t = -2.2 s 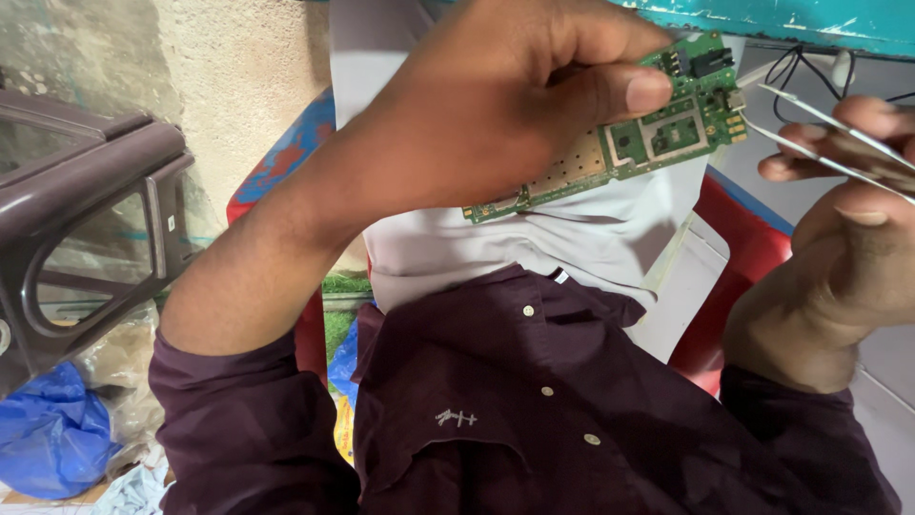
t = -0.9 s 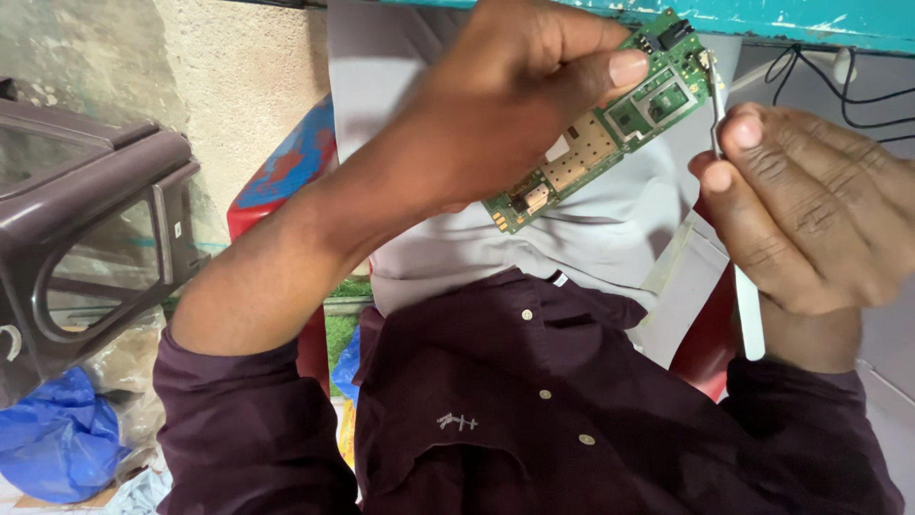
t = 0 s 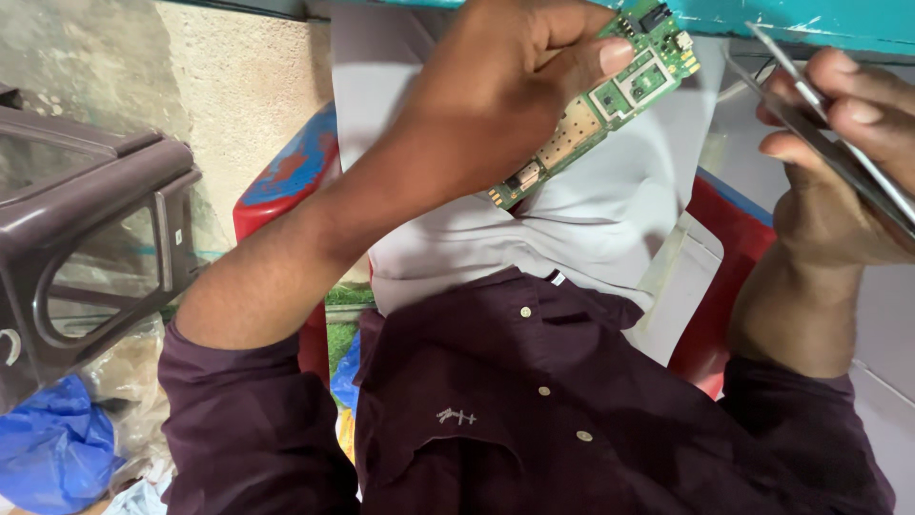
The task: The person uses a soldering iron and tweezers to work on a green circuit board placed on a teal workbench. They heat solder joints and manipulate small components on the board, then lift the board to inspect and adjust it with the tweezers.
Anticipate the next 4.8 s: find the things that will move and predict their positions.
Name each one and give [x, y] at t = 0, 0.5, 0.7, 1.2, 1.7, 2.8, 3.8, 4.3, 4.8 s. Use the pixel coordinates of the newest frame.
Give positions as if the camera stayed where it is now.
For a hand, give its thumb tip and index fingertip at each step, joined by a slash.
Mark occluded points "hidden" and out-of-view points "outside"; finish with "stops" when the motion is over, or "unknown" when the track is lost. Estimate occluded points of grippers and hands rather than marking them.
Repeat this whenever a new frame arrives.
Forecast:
green circuit board: [595, 112] [594, 112] [592, 114] [592, 117] [585, 124] [598, 122] [675, 144] [678, 147] [676, 103]
metal tweezers: [844, 149] [819, 162] [813, 168] [793, 200] [727, 211] [780, 202] [838, 204] [838, 197] [913, 87]
left hand: [631, 47]/[571, 96] [634, 52]/[565, 93] [642, 47]/[570, 81] [637, 59]/[588, 98] [633, 60]/[627, 101] [633, 57]/[592, 97] [647, 150]/[668, 109] [643, 153]/[664, 108] [637, 137]/[651, 79]
right hand: [772, 144]/[849, 106] [743, 137]/[800, 110] [739, 140]/[794, 112] [717, 145]/[757, 138] [699, 164]/[701, 165] [720, 159]/[757, 150] [834, 229]/[869, 189] [824, 224]/[882, 186] [873, 167]/[897, 117]

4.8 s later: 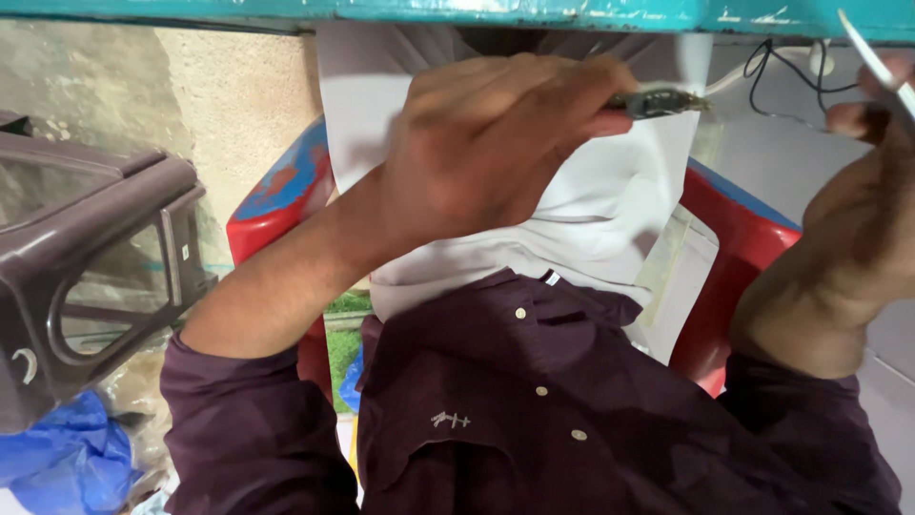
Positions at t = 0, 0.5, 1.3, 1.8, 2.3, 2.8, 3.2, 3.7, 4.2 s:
green circuit board: [640, 103] [620, 86] [629, 116] [635, 126] [636, 145] [634, 136] [634, 135] [636, 137] [602, 163]
metal tweezers: [886, 74] [870, 39] [818, 118] [812, 158] [804, 130] [810, 129] [809, 132] [807, 133] [807, 169]
left hand: [608, 138]/[612, 81] [591, 93]/[600, 42] [608, 132]/[614, 81] [592, 141]/[623, 94] [611, 155]/[627, 117] [604, 149]/[630, 103] [605, 149]/[626, 103] [604, 153]/[630, 102] [619, 148]/[627, 106]
right hand: [852, 157]/[873, 104] outside/[894, 56] [872, 139]/[841, 147] [835, 195]/[802, 192] [841, 146]/[815, 142] [860, 143]/[828, 125] [866, 155]/[823, 156] [855, 160]/[813, 167] [804, 213]/[821, 168]

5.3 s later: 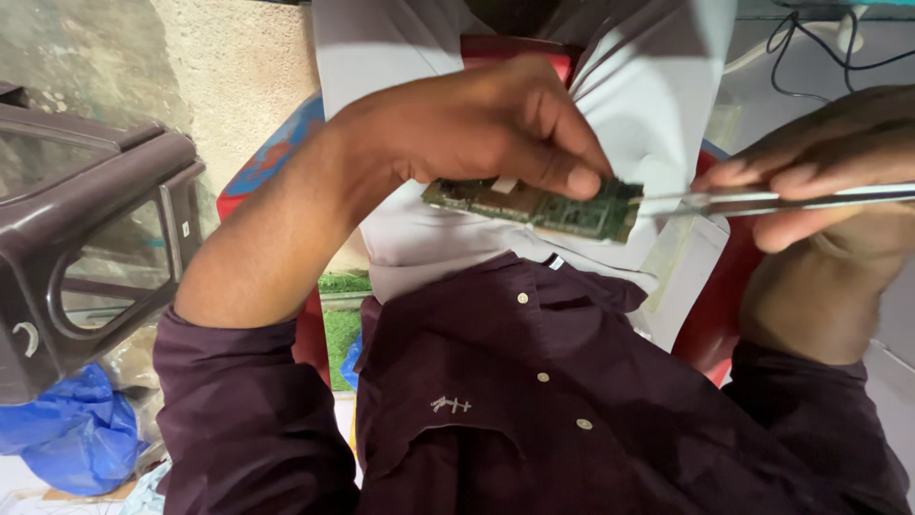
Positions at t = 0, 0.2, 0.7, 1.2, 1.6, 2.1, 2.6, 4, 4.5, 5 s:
green circuit board: [536, 203] [540, 194] [551, 183] [563, 169] [567, 159] [561, 172] [560, 170] [543, 206] [536, 207] [541, 127]
metal tweezers: [789, 200] [788, 201] [793, 209] [794, 224] [741, 239] [809, 191] [828, 186] [780, 228] [777, 231] [818, 98]
left hand: [594, 194]/[606, 203] [597, 180]/[609, 191] [608, 160]/[628, 168] [609, 140]/[623, 171] [606, 121]/[613, 170] [606, 131]/[626, 160] [603, 132]/[624, 142] [603, 191]/[626, 192] [602, 193]/[618, 193] [623, 119]/[635, 111]
right hand: [781, 237]/[793, 195] [773, 239]/[801, 194] [764, 214]/[772, 192] [750, 232]/[766, 193] [681, 229]/[719, 216] [767, 200]/[813, 160] [798, 208]/[861, 170] [790, 258]/[808, 220] [783, 261]/[789, 225] [812, 164]/[802, 104]

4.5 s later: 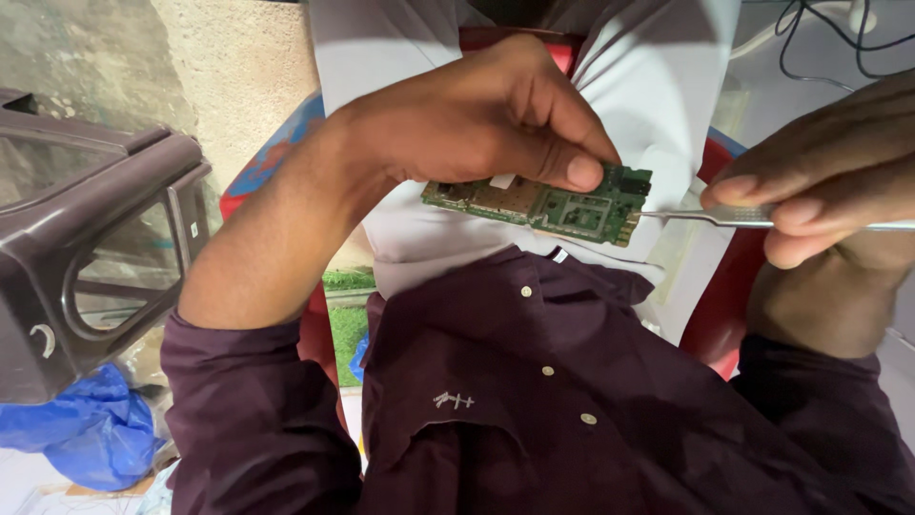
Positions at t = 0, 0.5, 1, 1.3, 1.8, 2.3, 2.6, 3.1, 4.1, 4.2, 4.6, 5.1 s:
green circuit board: [538, 200] [541, 118] outside outside outside outside outside outside outside outside outside outside
metal tweezers: [786, 219] [827, 81] outside outside outside outside outside outside outside outside outside [867, 29]
left hand: [604, 184]/[621, 184] [624, 108]/[636, 99] outside outside outside outside outside outside outside outside outside outside
right hand: [793, 249]/[798, 212] [823, 150]/[811, 87] outside outside outside outside outside outside outside outside outside [801, 54]/[825, 13]

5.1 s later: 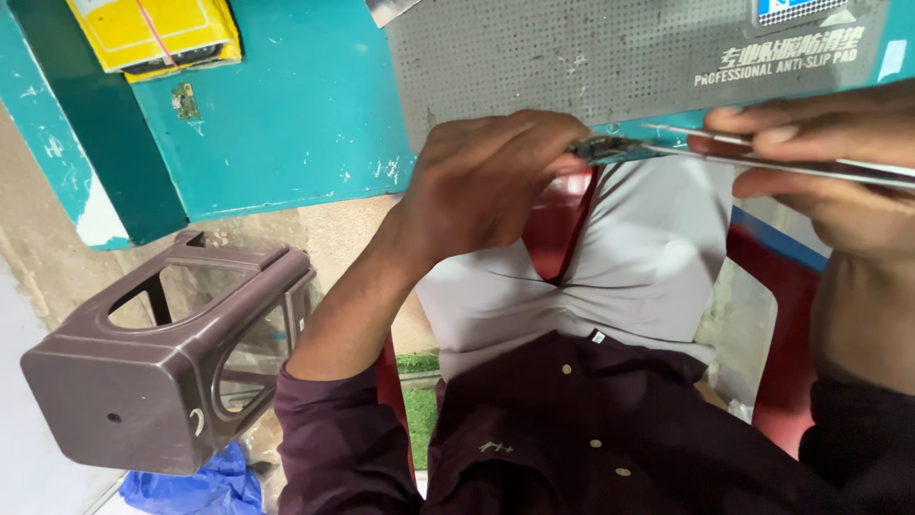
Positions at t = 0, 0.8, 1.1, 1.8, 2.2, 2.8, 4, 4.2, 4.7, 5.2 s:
green circuit board: [595, 147] [613, 170] [610, 171] [580, 197] [577, 194] [583, 147] [568, 133] stops
metal tweezers: [793, 157] [785, 132] [785, 116] [801, 151] [802, 143] [816, 98] [757, 197] [749, 201] [717, 210] [735, 193]
left hand: [566, 164]/[577, 128] [572, 177]/[582, 166] [569, 180]/[593, 155] [594, 175]/[607, 150] [596, 168]/[611, 141] [594, 120]/[601, 107] [553, 81]/[566, 101] [555, 78]/[568, 99] [572, 87]/[559, 125] [562, 87]/[563, 116]
right hand: [752, 174]/[751, 152] [770, 134]/[761, 127] [760, 115]/[742, 112] [781, 161]/[773, 136] [786, 155]/[775, 141] [822, 124]/[816, 70] [680, 182]/[713, 147] [675, 179]/[696, 154] [653, 195]/[664, 198] [657, 167]/[688, 159]

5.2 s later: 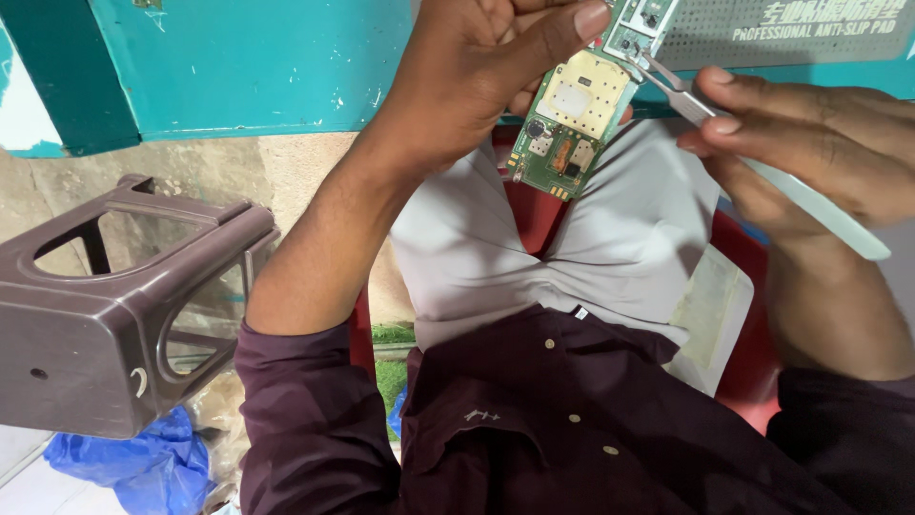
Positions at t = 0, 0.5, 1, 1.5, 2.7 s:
metal tweezers: [758, 157] [753, 142] [769, 140] [774, 145] [754, 139]
left hand: [598, 16]/[588, 57] [595, 15]/[603, 35] [600, 24]/[538, 85] [598, 13]/[554, 77] [587, 8]/[581, 56]
right hand: [679, 125]/[714, 118] [696, 132]/[735, 105] [710, 115]/[735, 99] [712, 121]/[746, 109] [704, 100]/[731, 103]

